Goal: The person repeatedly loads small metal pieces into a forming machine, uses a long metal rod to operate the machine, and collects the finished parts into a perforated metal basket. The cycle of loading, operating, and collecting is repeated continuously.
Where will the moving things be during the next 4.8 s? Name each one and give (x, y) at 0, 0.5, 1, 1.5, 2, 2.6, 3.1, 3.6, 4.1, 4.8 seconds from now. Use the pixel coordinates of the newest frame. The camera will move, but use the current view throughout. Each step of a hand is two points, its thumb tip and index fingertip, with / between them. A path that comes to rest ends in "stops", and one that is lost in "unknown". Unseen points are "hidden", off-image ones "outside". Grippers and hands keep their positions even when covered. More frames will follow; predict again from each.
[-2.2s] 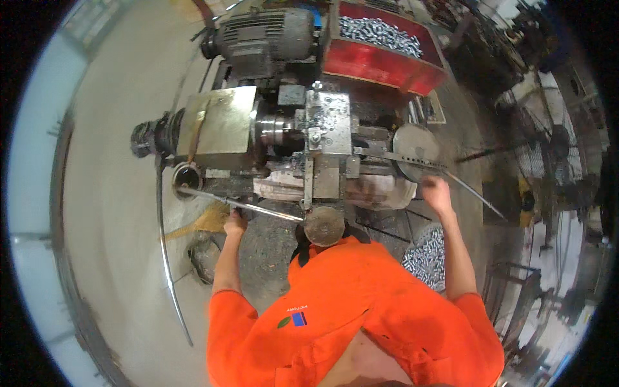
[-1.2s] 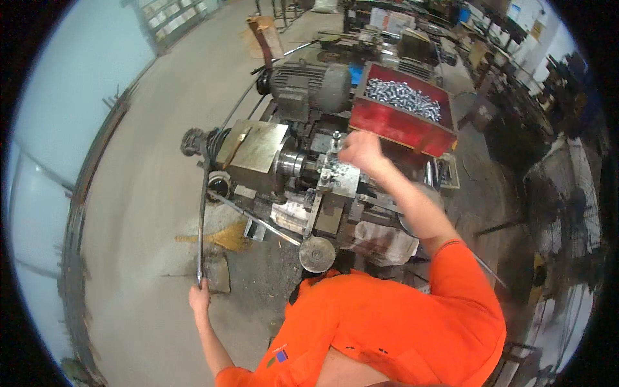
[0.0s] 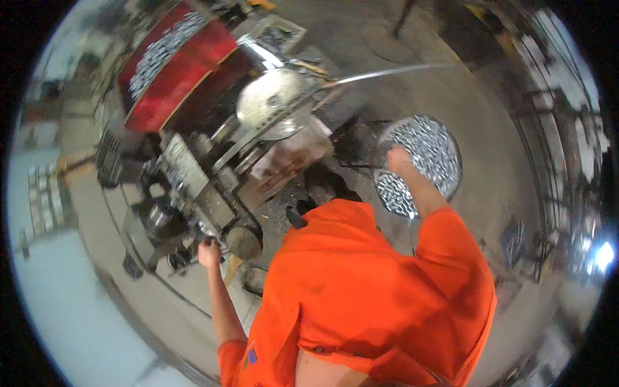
long curved steel clamping lever: (184, 298) (184, 298) (184, 298) (184, 298) (184, 298) (184, 298) (184, 298) (184, 298) (205, 317) (201, 317)
small silver metal piece: hidden hidden (219, 223) (215, 235) (216, 237) (219, 230) (222, 231) (201, 226) (177, 189) hidden
left hand: (215, 239)/(213, 238) (208, 237)/(210, 232) (215, 227)/(211, 213) (210, 236)/(211, 227) (217, 238)/(222, 234) (213, 233)/(224, 232) (218, 235)/(224, 230) (208, 266)/(208, 260) (233, 321)/(228, 321) (226, 331)/(223, 332)
right hand: (389, 163)/(391, 159) (354, 165)/(349, 158) (238, 239)/(225, 235) (229, 242)/(221, 244) (231, 244)/(223, 246) (237, 234)/(226, 234) (236, 231)/(228, 236) (215, 225)/(207, 227) (182, 189)/(183, 183) (185, 189)/(184, 186)

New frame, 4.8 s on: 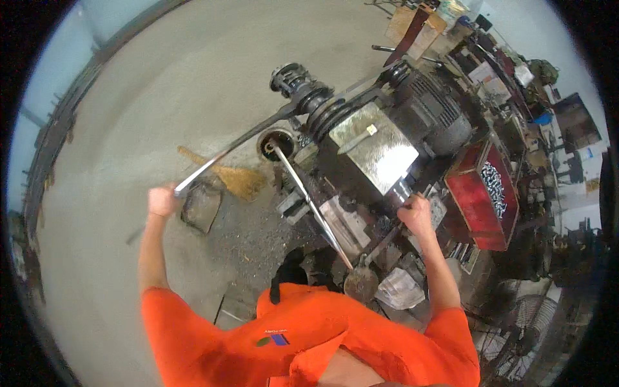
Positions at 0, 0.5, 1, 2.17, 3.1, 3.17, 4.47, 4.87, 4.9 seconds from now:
long curved steel clamping lever: (203, 169) (211, 145) (214, 177) (214, 177) (214, 177) (214, 177) (214, 177) (205, 169) (207, 169)
steel feed lever on a round disc: (449, 341) (449, 341) (449, 341) (403, 326) (455, 334) stops
steel tool carriage block: (430, 211) (430, 211) (430, 211) (415, 210) (424, 218) (429, 220) stops
left hand: (176, 197)/(174, 194) (191, 165)/(190, 156) (274, 198)/(276, 191) (295, 171)/(290, 174) (283, 187)/(277, 190) (278, 190)/(271, 188) (204, 165)/(200, 157) (185, 191)/(172, 197) (184, 192)/(171, 198)
right hand: (405, 210)/(407, 209) (398, 223)/(400, 209) (411, 314)/(417, 305) (382, 334)/(383, 335) (433, 321)/(451, 320) (421, 322)/(439, 320) (400, 210)/(401, 203) (389, 204)/(392, 199) (389, 204)/(391, 199)

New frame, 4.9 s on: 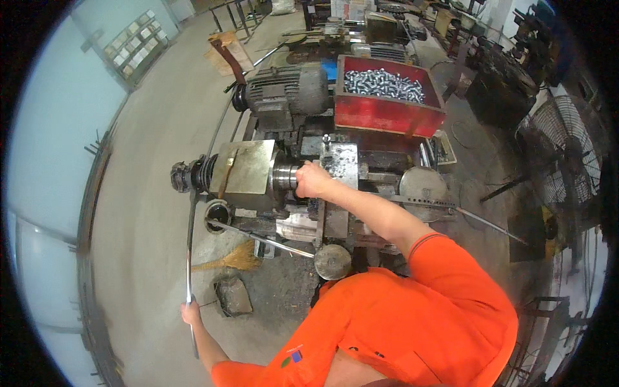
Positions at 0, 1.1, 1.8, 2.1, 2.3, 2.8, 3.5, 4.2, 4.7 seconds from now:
long curved steel clamping lever: (190, 271) (202, 263) (194, 264) (204, 273) (214, 282) (214, 282) (214, 282) (187, 260) (182, 271)
small silver metal piece: hidden hidden hidden hidden (401, 239) (343, 236) hidden hidden hidden
left hand: (194, 296)/(191, 307) (208, 276)/(207, 279) (204, 277)/(203, 278) (215, 278)/(210, 277) (269, 248)/(265, 245) (342, 240)/(337, 242) (207, 293)/(202, 286) (180, 294)/(178, 291) (230, 262)/(227, 261)
right hand: (304, 189)/(306, 183) (461, 253)/(464, 246) (427, 297)/(429, 297) (432, 280)/(433, 278) (407, 258)/(402, 249) (352, 261)/(344, 248) (313, 185)/(314, 180) (316, 182)/(318, 179) (329, 201)/(322, 189)

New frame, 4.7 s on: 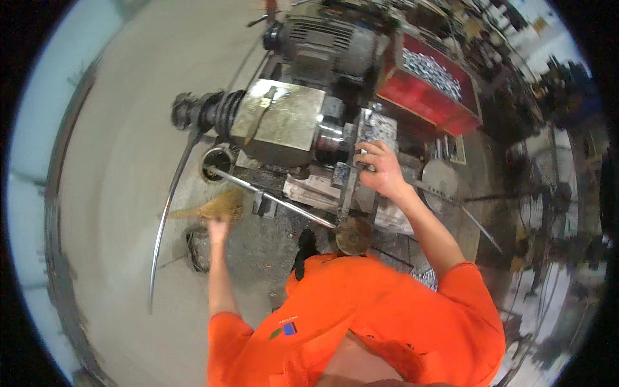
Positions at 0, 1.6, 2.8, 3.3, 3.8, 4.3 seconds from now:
long curved steel clamping lever: (162, 218) (162, 218) (162, 218) (162, 218) (203, 242) (217, 224)
steel feed lever on a round disc: (482, 228) (432, 245) (486, 231) stops
left hand: (223, 217)/(218, 215) (236, 178)/(236, 186) (267, 206)/(258, 205) (253, 211)/(247, 209) (203, 266)/(199, 272) (237, 238)/(227, 232)
right hand: (367, 173)/(362, 159) (419, 263)/(418, 265) (417, 270)/(417, 267) (408, 177)/(406, 161) (341, 148)/(342, 142) (432, 138)/(433, 112)

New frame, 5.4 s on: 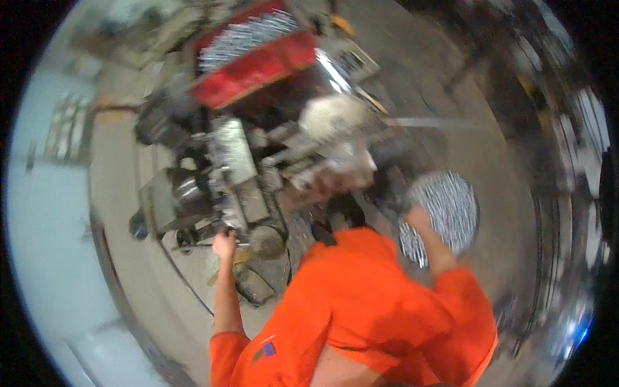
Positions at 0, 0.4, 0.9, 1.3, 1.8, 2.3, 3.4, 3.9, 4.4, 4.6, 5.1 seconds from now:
long curved steel clamping lever: (182, 276) (182, 276) (182, 276) (182, 276) (181, 282) (198, 274) (180, 289) stops
steel feed lever on a round disc: (432, 123) (432, 123) (432, 123) (432, 123) (432, 123) (432, 123) (432, 123) (459, 129) (390, 179) (385, 179) (444, 131)
steel tool carriage block: (232, 153) (232, 153) (232, 153) (232, 153) (232, 153) (232, 153) (232, 153) (256, 138) (237, 147) (234, 147) (239, 147)
small silver metal piece: hidden hidden (267, 194) (251, 209) hidden hidden hidden hidden hidden hidden hidden
left hand: (235, 222)/(234, 221) (236, 219)/(236, 215) (261, 192)/(281, 197) (254, 211)/(255, 214) (189, 282)/(185, 280) (219, 293)/(217, 297) (236, 238)/(234, 233) (204, 243)/(208, 244) (208, 229)/(212, 233) (207, 231)/(211, 235) (213, 229)/(219, 235)
right hand: (408, 218)/(412, 215) (412, 204)/(415, 204) (286, 213)/(267, 207) (268, 226)/(255, 220) (225, 167)/(226, 162) (222, 167)/(226, 161) (303, 179)/(297, 166) (438, 131)/(442, 123) (399, 203)/(404, 199) (391, 205)/(394, 205) (439, 136)/(445, 121)

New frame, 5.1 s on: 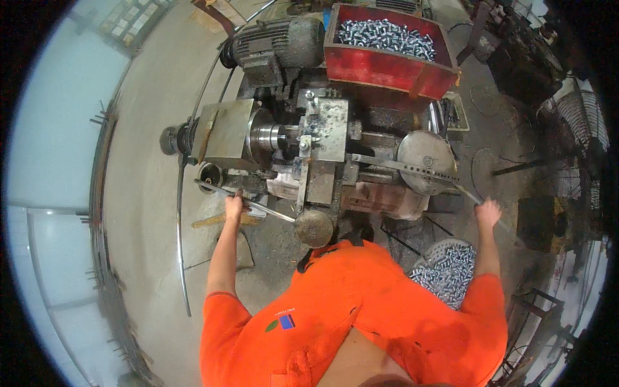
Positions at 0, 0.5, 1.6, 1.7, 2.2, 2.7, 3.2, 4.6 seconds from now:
long curved steel clamping lever: (179, 232) (179, 232) (179, 232) (180, 237) (185, 232) (208, 237) (195, 214) (196, 232)
left hand: (240, 189)/(243, 198) (249, 206)/(241, 204) (174, 236)/(174, 237) (179, 252)/(182, 256) (182, 256)/(185, 265) (209, 263)/(217, 269) (212, 214)/(209, 212) (274, 193)/(273, 192)
right hand: (478, 209)/(489, 200) (421, 256)/(427, 248) (295, 146)/(295, 139) (293, 145)/(295, 138) (299, 147)/(305, 139) (300, 142)/(305, 135) (401, 92)/(401, 67) (424, 256)/(430, 258)

